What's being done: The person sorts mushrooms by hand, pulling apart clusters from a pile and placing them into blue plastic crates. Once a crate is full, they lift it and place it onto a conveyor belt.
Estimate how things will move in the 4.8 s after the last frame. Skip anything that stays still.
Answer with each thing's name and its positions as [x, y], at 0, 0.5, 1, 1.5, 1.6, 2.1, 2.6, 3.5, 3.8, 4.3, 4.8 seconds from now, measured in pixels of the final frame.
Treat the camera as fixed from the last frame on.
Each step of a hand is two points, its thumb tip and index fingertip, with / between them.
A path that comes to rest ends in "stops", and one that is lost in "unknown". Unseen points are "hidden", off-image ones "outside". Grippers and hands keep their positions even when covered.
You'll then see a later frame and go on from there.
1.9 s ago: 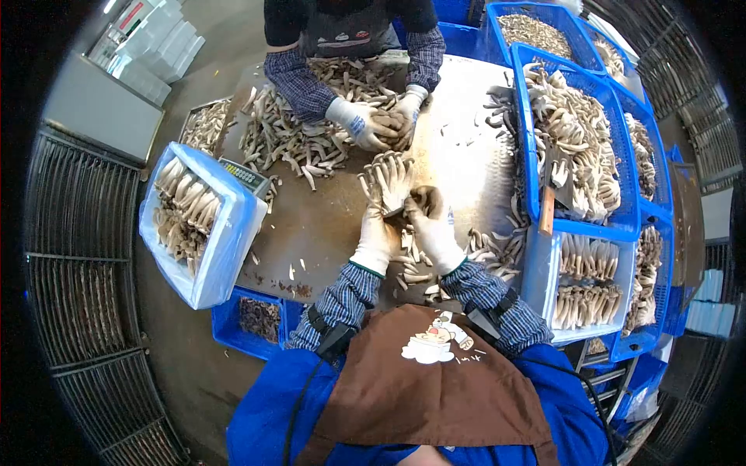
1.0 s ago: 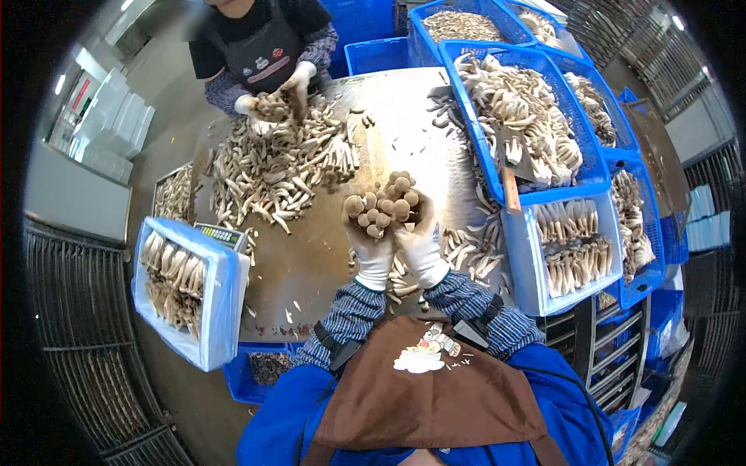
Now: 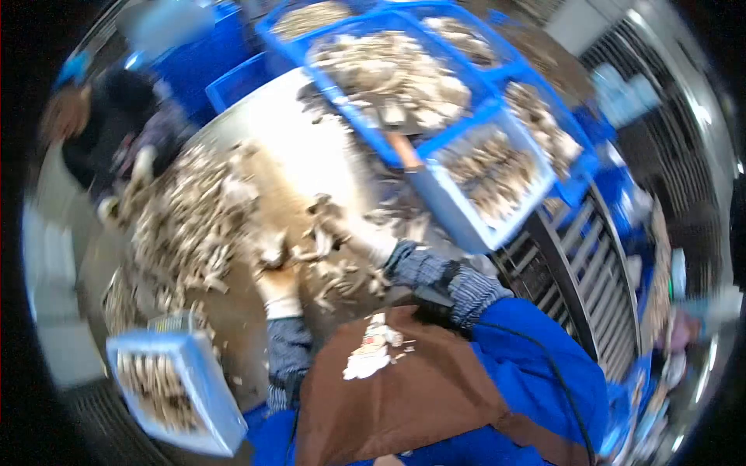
blue perforated plastic crate: [545, 130] [545, 130] [545, 130] [545, 135] [556, 138] [596, 199] [592, 262] [586, 195] [367, 258] [250, 239] [247, 192]
bunch of brown-capped mushrooms: [325, 213] [510, 192] hidden hidden hidden hidden hidden hidden hidden hidden hidden
left hand: [253, 249]/[264, 238] [276, 253]/[245, 251] [359, 275]/[369, 265] [386, 268]/[385, 245] [379, 246]/[372, 224] [566, 221]/[563, 209] [573, 222]/[571, 216] [655, 194]/[641, 163] unknown
right hand: [326, 218]/[321, 211] [500, 196]/[507, 189] [550, 195]/[560, 191] [571, 187]/[569, 193] [584, 187]/[579, 194] [597, 250]/[597, 250] [598, 326]/[594, 331] [628, 267]/[622, 263] [554, 242]/[546, 230] [354, 262]/[359, 257] [341, 263]/[338, 266]

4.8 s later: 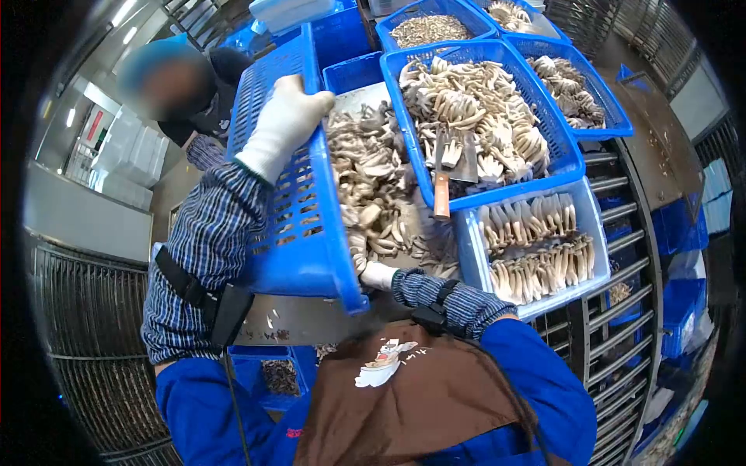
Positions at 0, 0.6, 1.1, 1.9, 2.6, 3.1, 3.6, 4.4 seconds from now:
blue perforated plastic crate: [294, 186] [384, 191] [316, 141] outside [542, 377] [551, 332] hidden hidden
left hand: [327, 95]/[313, 94] [462, 166]/[456, 142] [313, 297]/[309, 286] [397, 292]/[406, 282] [424, 283]/[412, 245] [428, 267]/[411, 239] [401, 275]/[387, 253] [364, 279]/[363, 266]
right hand: [356, 272]/[357, 273] [484, 197]/[453, 198] [399, 161]/[380, 159] outside [525, 397]/[533, 392] [557, 359]/[557, 360] [505, 344]/[508, 342] [439, 322]/[439, 322]

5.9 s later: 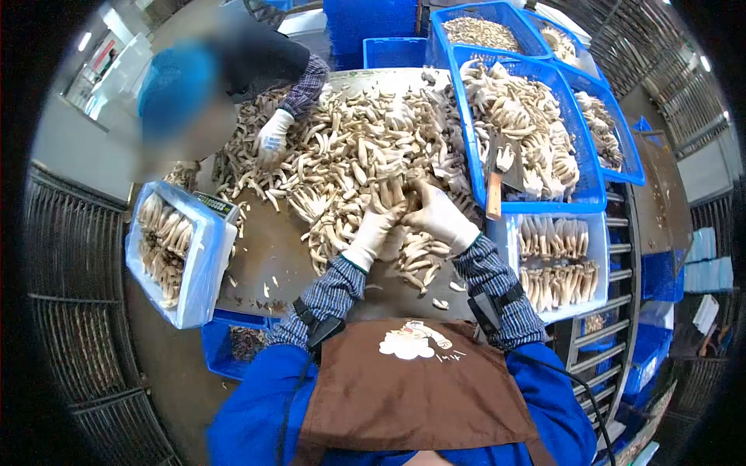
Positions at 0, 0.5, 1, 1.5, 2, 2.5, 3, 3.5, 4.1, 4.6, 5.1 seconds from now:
bunch of long-stemmed mushrooms: [393, 195] [391, 185] [412, 191] [420, 205] [410, 208] [403, 205] [406, 202] [392, 207] [422, 222] [414, 225] [411, 224]
left hand: [402, 206]/[394, 185] [374, 188]/[385, 175] [417, 217]/[398, 174] [416, 225]/[403, 191] [426, 223]/[415, 200] [418, 220]/[414, 196] [408, 218]/[408, 223] [409, 227]/[407, 224] [444, 243]/[432, 207] [438, 250]/[429, 214] [439, 245]/[425, 212]
right hand: [406, 217]/[409, 182] [417, 215]/[428, 202] [411, 210]/[425, 168] [425, 200]/[434, 184] [434, 219]/[429, 213] [439, 212]/[434, 209] [424, 215]/[421, 208] [535, 277]/[548, 273] [532, 299]/[548, 288] [530, 300]/[538, 290] [539, 280]/[547, 268]

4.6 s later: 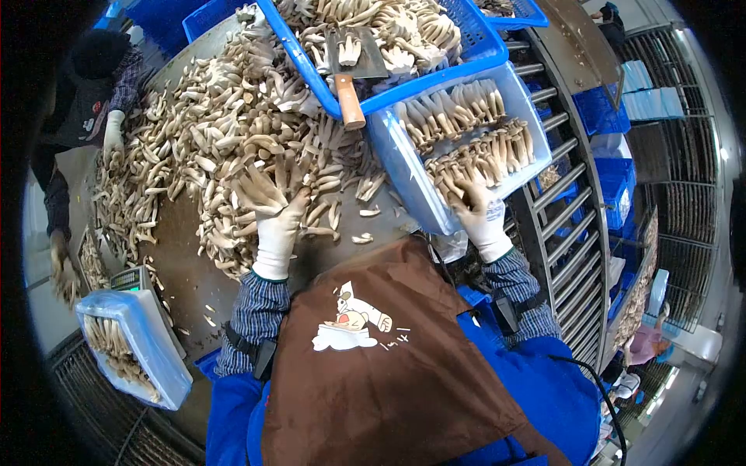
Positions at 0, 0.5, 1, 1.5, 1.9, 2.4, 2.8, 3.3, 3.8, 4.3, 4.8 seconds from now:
bunch of long-stemmed mushrooms: [268, 189] [262, 191] [247, 170] [272, 178] [354, 161] [493, 167] hidden hidden hidden hidden hidden
small bunch of pale mushrooms: hidden hidden hidden hidden hidden [188, 179] [199, 171] [196, 174] [243, 163] [440, 138] [507, 141]
left hand: [309, 201]/[280, 164] [301, 198]/[273, 166] [281, 195]/[258, 156] [269, 175]/[278, 172] [251, 172]/[240, 156] [197, 179]/[181, 171] [213, 182]/[195, 168] [205, 182]/[208, 165] [226, 171]/[237, 154] [279, 235]/[265, 185] [250, 234]/[243, 193]
right hand: [454, 196]/[459, 181] [451, 172]/[457, 154] [263, 169]/[255, 151] [284, 158]/[275, 155] [344, 154]/[342, 147] [483, 172]/[501, 153] [489, 173]/[495, 161] [258, 177]/[261, 153] [277, 160]/[287, 131] [418, 136]/[431, 120] [485, 148]/[492, 128]

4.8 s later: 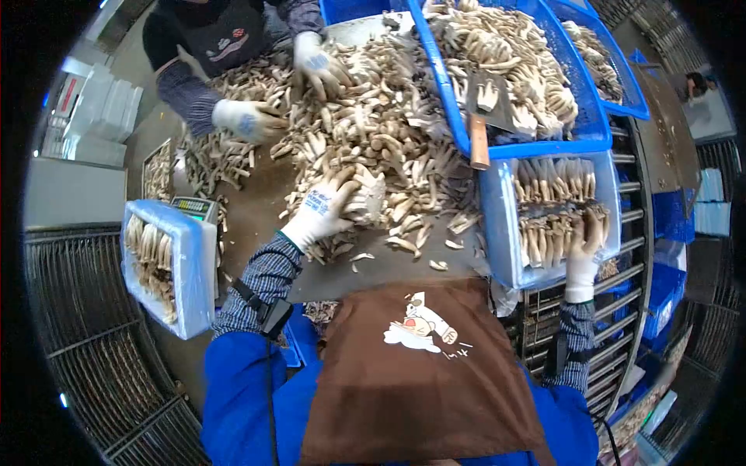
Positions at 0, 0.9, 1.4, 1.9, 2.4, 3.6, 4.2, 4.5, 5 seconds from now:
large mushroom cluster: [359, 196] [344, 185] [345, 194] [381, 205] hidden hidden hidden hidden hidden
handful of mushrooms: hidden hidden hidden [313, 199] [312, 191] [332, 173] [329, 170] [337, 165] [338, 166]
left hand: [348, 220]/[358, 183] [333, 214]/[312, 181] [344, 216]/[321, 178] [318, 214]/[303, 196] [321, 220]/[305, 194] [316, 182]/[325, 172] [324, 192]/[314, 164] [330, 184]/[326, 167] [337, 178]/[315, 162]
right hand: [574, 223]/[584, 208] [357, 205]/[367, 171] [355, 222]/[343, 181] [385, 218]/[384, 192] [319, 196]/[317, 172] [394, 181]/[407, 160] [330, 188]/[347, 153] [341, 187]/[351, 155] [351, 190]/[362, 165]

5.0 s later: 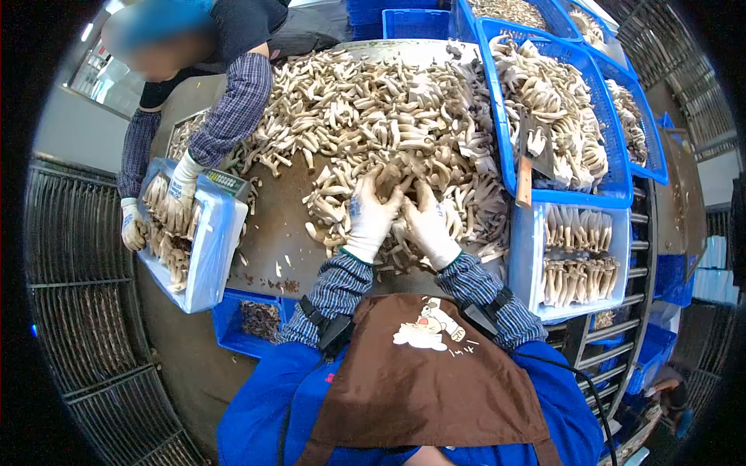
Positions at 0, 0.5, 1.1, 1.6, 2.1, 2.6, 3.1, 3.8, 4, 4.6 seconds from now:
small bunch of brown-capped mushrooms: hidden hidden hidden hidden hidden [373, 193] [371, 197] [371, 200] [381, 200] [448, 198]
left hand: [394, 188]/[376, 168] [360, 197]/[362, 193] [331, 221]/[325, 208] [280, 322]/[283, 321] [320, 241]/[296, 222] [369, 204]/[358, 190] [367, 200]/[378, 200] [374, 200]/[379, 193] [379, 197]/[383, 192] [446, 226]/[434, 182]
right hand: [403, 203]/[416, 181] [408, 189]/[413, 182] [384, 192]/[387, 194] [377, 210]/[406, 191] [377, 197]/[399, 180] [385, 202]/[392, 188] [370, 210]/[379, 200] [418, 205]/[430, 177] [391, 224]/[391, 206] [442, 202]/[453, 183]

